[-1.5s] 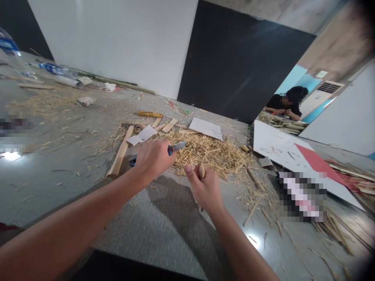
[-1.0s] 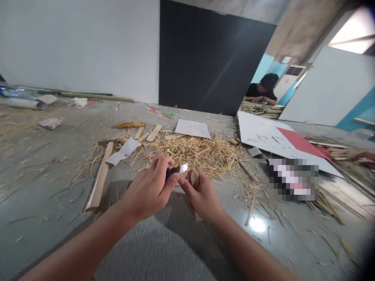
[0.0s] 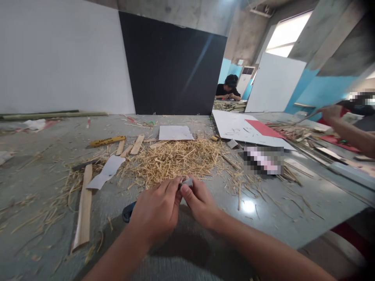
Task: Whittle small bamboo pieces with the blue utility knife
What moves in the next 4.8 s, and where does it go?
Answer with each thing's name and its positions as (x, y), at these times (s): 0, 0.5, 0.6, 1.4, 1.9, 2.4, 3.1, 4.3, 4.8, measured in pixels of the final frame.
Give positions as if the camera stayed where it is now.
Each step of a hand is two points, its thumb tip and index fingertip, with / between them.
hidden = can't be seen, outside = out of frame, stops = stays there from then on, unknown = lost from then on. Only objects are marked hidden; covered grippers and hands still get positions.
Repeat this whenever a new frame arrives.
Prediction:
blue and black utility knife: (158, 198) (147, 190) (153, 192) (155, 198) (157, 194) (156, 195) (155, 193) (155, 195) (138, 185)
left hand: (180, 191)/(182, 180) (165, 180)/(166, 170) (170, 187)/(174, 173) (173, 186)/(174, 179) (175, 191)/(179, 179) (175, 196)/(180, 184) (174, 186)/(173, 179) (170, 196)/(177, 184) (157, 177)/(156, 177)
right hand: (182, 185)/(182, 192) (176, 184)/(187, 191) (175, 187)/(184, 192) (178, 184)/(187, 194) (182, 185)/(179, 187) (180, 194)/(180, 189) (180, 184)/(187, 189) (175, 189)/(181, 193) (171, 191)/(187, 196)

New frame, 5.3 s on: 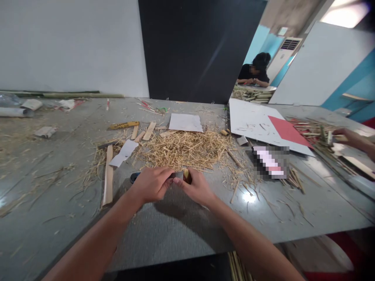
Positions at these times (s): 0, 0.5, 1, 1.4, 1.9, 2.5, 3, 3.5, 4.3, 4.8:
blue and black utility knife: (157, 177) (157, 179) (158, 180) (148, 170) (158, 179) (157, 178) (157, 178) (156, 180) (156, 175) (158, 177)
left hand: (172, 180)/(174, 175) (171, 183)/(172, 181) (175, 181)/(173, 181) (163, 165)/(160, 164) (172, 182)/(172, 181) (171, 179)/(171, 176) (171, 183)/(171, 181) (174, 182)/(172, 181) (173, 176)/(170, 173) (172, 180)/(175, 170)
right hand: (174, 179)/(187, 182) (176, 181)/(185, 182) (178, 179)/(187, 182) (178, 174)/(189, 179) (176, 179)/(183, 181) (175, 179)/(187, 182) (175, 182)/(184, 184) (178, 179)/(187, 183) (174, 182)/(181, 180) (176, 179)/(177, 181)

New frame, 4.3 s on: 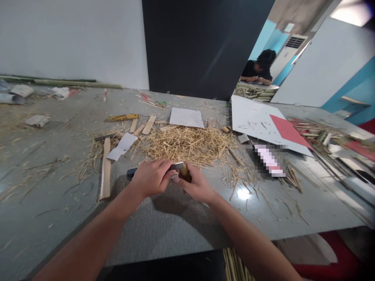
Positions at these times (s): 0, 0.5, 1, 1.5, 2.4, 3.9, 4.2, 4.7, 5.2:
blue and black utility knife: (155, 170) (157, 173) (158, 175) (158, 172) (152, 166) (151, 166) (154, 168) (156, 171) (161, 177)
small whittled bamboo piece: (185, 172) (185, 173) (186, 173) (185, 172) (186, 172) (188, 179) (189, 177) (190, 175) (188, 174)
left hand: (173, 172)/(170, 169) (172, 176)/(176, 166) (173, 176)/(176, 166) (171, 174)/(175, 163) (166, 160)/(162, 161) (165, 159)/(162, 159) (170, 165)/(168, 164) (172, 168)/(171, 162) (176, 178)/(183, 167)
right hand: (174, 178)/(182, 177) (177, 175)/(178, 177) (176, 173)/(181, 178) (173, 175)/(179, 177) (178, 171)/(185, 178) (187, 162)/(185, 174) (190, 160)/(186, 170) (184, 170)/(183, 168) (176, 176)/(175, 179)

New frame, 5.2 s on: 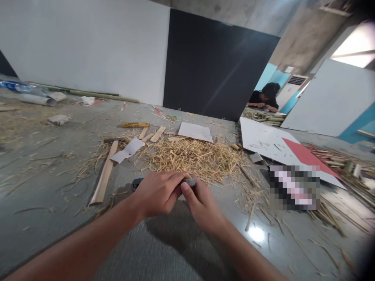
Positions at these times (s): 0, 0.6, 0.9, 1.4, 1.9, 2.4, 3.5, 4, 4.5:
blue and black utility knife: (164, 184) (159, 175) (162, 181) (166, 184) (166, 186) (156, 174) (165, 185) (165, 187) (158, 175)
small whittled bamboo piece: (195, 184) (193, 182) (192, 183) (190, 178) (191, 178) (197, 183) (195, 188) (196, 188) (198, 181)
left hand: (181, 188)/(190, 177) (176, 171)/(176, 165) (180, 182)/(184, 172) (181, 190)/(192, 175) (181, 190)/(189, 171) (172, 166)/(171, 159) (178, 189)/(186, 173) (180, 188)/(187, 174) (173, 168)/(174, 159)
right hand: (182, 183)/(180, 188) (184, 181)/(190, 191) (183, 183)/(183, 186) (184, 184)/(181, 182) (183, 185)/(184, 189) (184, 180)/(192, 189) (180, 184)/(189, 190) (182, 182)/(191, 191) (180, 182)/(195, 189)

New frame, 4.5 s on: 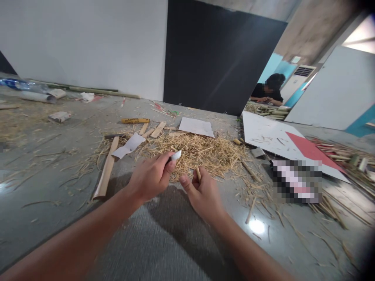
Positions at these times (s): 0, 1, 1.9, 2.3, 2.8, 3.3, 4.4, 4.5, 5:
blue and black utility knife: (158, 170) (165, 179) (164, 178) (164, 179) (164, 180) (158, 169) (164, 179) stops
small whittled bamboo piece: (199, 176) (191, 175) (192, 174) (193, 175) (196, 181) (200, 177) (196, 182) stops
left hand: (173, 163)/(174, 154) (180, 186)/(190, 171) (178, 184)/(185, 175) (178, 183)/(178, 182) (181, 181)/(179, 180) (173, 163)/(168, 167) (180, 181)/(178, 182) stops
right hand: (181, 177)/(195, 184) (178, 184)/(181, 177) (178, 182)/(190, 186) (180, 180)/(193, 186) (181, 178)/(195, 186) (184, 175)/(198, 185) (180, 179)/(193, 187) stops

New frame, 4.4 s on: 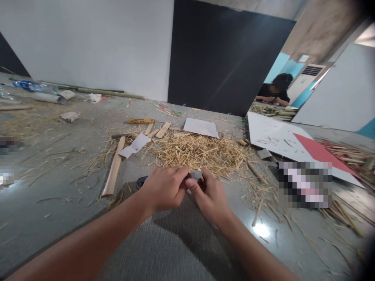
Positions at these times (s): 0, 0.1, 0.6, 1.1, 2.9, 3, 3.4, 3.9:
blue and black utility knife: (169, 179) (169, 180) (170, 179) (166, 171) (220, 158) (221, 159) (223, 163) (195, 166)
small whittled bamboo piece: (202, 183) (201, 183) (204, 182) (209, 177) hidden hidden (205, 179) (167, 166)
left hand: (185, 182)/(184, 182) (186, 182)/(184, 181) (188, 183)/(185, 182) (183, 165)/(176, 170) (243, 158)/(235, 156) (226, 157)/(222, 141) (211, 161)/(205, 169) (185, 158)/(181, 154)
right hand: (187, 180)/(199, 187) (187, 180)/(199, 188) (188, 180)/(201, 188) (189, 175)/(205, 185) (196, 176)/(200, 151) unknown

